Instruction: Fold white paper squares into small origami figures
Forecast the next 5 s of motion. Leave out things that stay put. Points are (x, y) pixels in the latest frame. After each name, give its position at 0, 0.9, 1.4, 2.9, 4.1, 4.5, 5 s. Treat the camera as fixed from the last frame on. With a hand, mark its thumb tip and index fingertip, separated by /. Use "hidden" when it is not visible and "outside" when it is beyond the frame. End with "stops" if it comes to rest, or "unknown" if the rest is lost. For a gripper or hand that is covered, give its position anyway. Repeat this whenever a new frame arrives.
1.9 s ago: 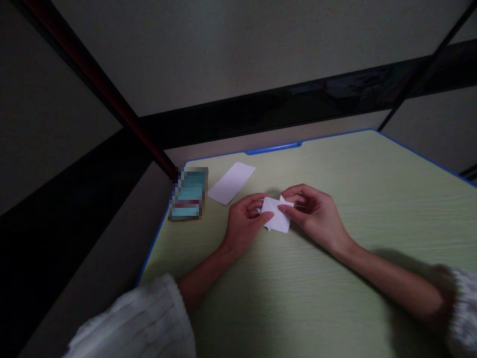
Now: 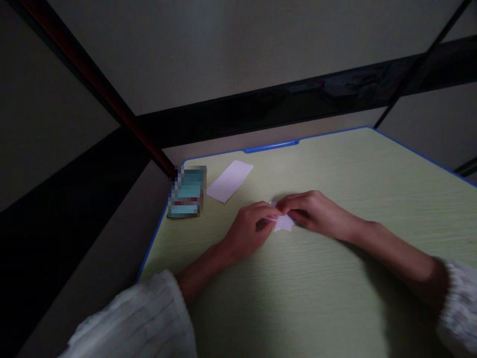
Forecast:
left hand: (275, 221)/(286, 219) (273, 221)/(279, 225) (276, 222)/(279, 225) (277, 222)/(281, 223) (270, 230)/(278, 232) (261, 226)/(282, 228) (263, 228)/(284, 232)
right hand: (290, 213)/(279, 223) (282, 223)/(281, 230) (278, 214)/(283, 221) (287, 217)/(291, 221) stops

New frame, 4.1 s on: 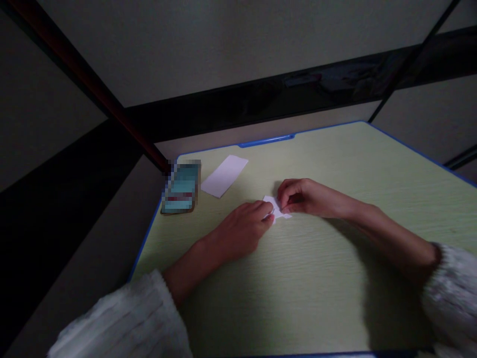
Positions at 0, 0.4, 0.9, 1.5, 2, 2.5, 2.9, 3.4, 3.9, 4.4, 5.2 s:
right hand: (281, 212)/(285, 215) (283, 210)/(285, 214) (282, 210)/(285, 214) (275, 214)/(274, 216) (273, 214)/(274, 217) (273, 212)/(279, 214) (273, 214)/(277, 213) (276, 212)/(278, 213) (279, 214)/(285, 208) (283, 213)/(287, 210) (283, 215)/(288, 211)

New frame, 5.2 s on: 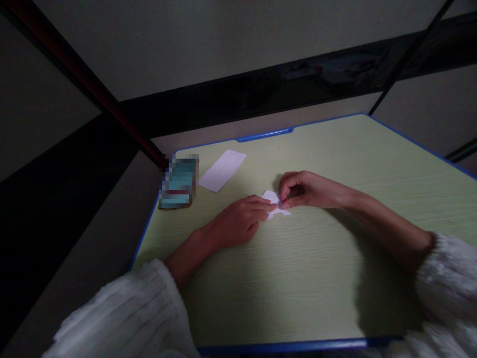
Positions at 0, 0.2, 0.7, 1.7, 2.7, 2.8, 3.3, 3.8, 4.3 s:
left hand: (257, 217)/(274, 221) (258, 217)/(274, 221) (259, 216)/(275, 222) (259, 216)/(273, 223) (257, 218)/(270, 227) (257, 218)/(269, 226) (260, 216)/(269, 225) (258, 217)/(271, 224) (257, 218)/(279, 213)

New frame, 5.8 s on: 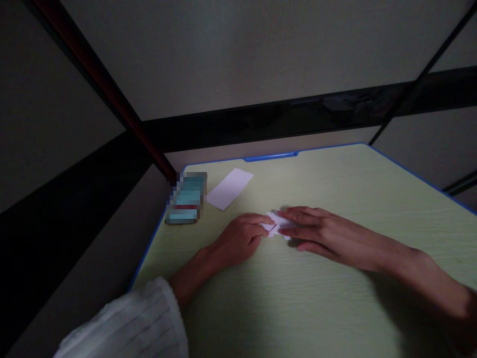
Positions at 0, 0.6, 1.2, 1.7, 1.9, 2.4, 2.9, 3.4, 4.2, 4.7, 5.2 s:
left hand: (258, 233)/(272, 241) (259, 223)/(259, 221) (261, 224)/(261, 225) (263, 228)/(268, 232) (264, 228)/(269, 232) (267, 232)/(271, 235) (267, 234)/(271, 236) (267, 231)/(272, 232) (264, 236)/(275, 234) (264, 240)/(275, 232) (259, 245)/(269, 241)
right hand: (297, 246)/(277, 233) (291, 263)/(270, 238) (288, 266)/(267, 242) (289, 261)/(268, 237) (289, 260)/(269, 238) (289, 261)/(271, 239) (288, 263)/(271, 239) (288, 261)/(272, 239) stops

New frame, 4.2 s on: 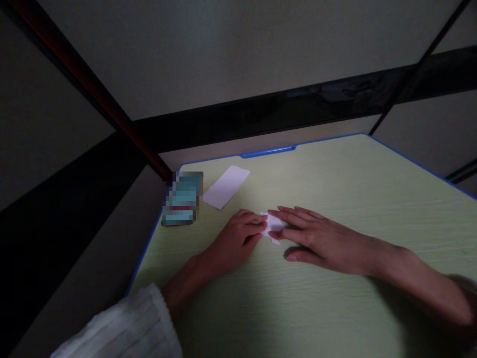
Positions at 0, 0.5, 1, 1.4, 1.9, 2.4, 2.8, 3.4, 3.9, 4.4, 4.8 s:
folded white origami paper: (272, 225) (273, 226) (271, 226) (270, 226) (270, 227) (275, 225) (277, 224) (280, 226) stops
left hand: (262, 235)/(274, 232) (262, 239)/(274, 230) (258, 244)/(268, 239) (253, 252)/(265, 248) (263, 249)/(275, 243) (274, 268)/(279, 235) (274, 265)/(280, 236) (277, 270)/(283, 237) (277, 267)/(282, 236) stops
right hand: (288, 260)/(271, 237) (289, 261)/(268, 239) (288, 258)/(269, 237) (288, 258)/(270, 238) (287, 242)/(276, 236) (288, 237)/(279, 237) (284, 223)/(280, 218) (283, 218)/(286, 220) (284, 220)/(279, 224) (285, 226)/(284, 236) (288, 228)/(287, 238)

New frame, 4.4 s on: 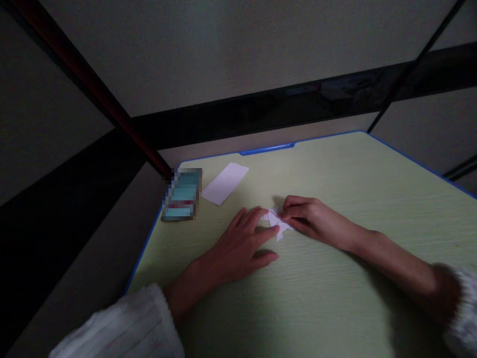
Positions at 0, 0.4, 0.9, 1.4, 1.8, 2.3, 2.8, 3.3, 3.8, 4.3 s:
right hand: (283, 219)/(282, 230) (285, 222)/(284, 231) (290, 223)/(284, 229) (288, 224)/(288, 228) (288, 228)/(288, 231) (301, 230)/(291, 234) (306, 225)/(288, 234) (302, 228)/(290, 231) (295, 227)/(278, 219) (296, 222)/(276, 219)

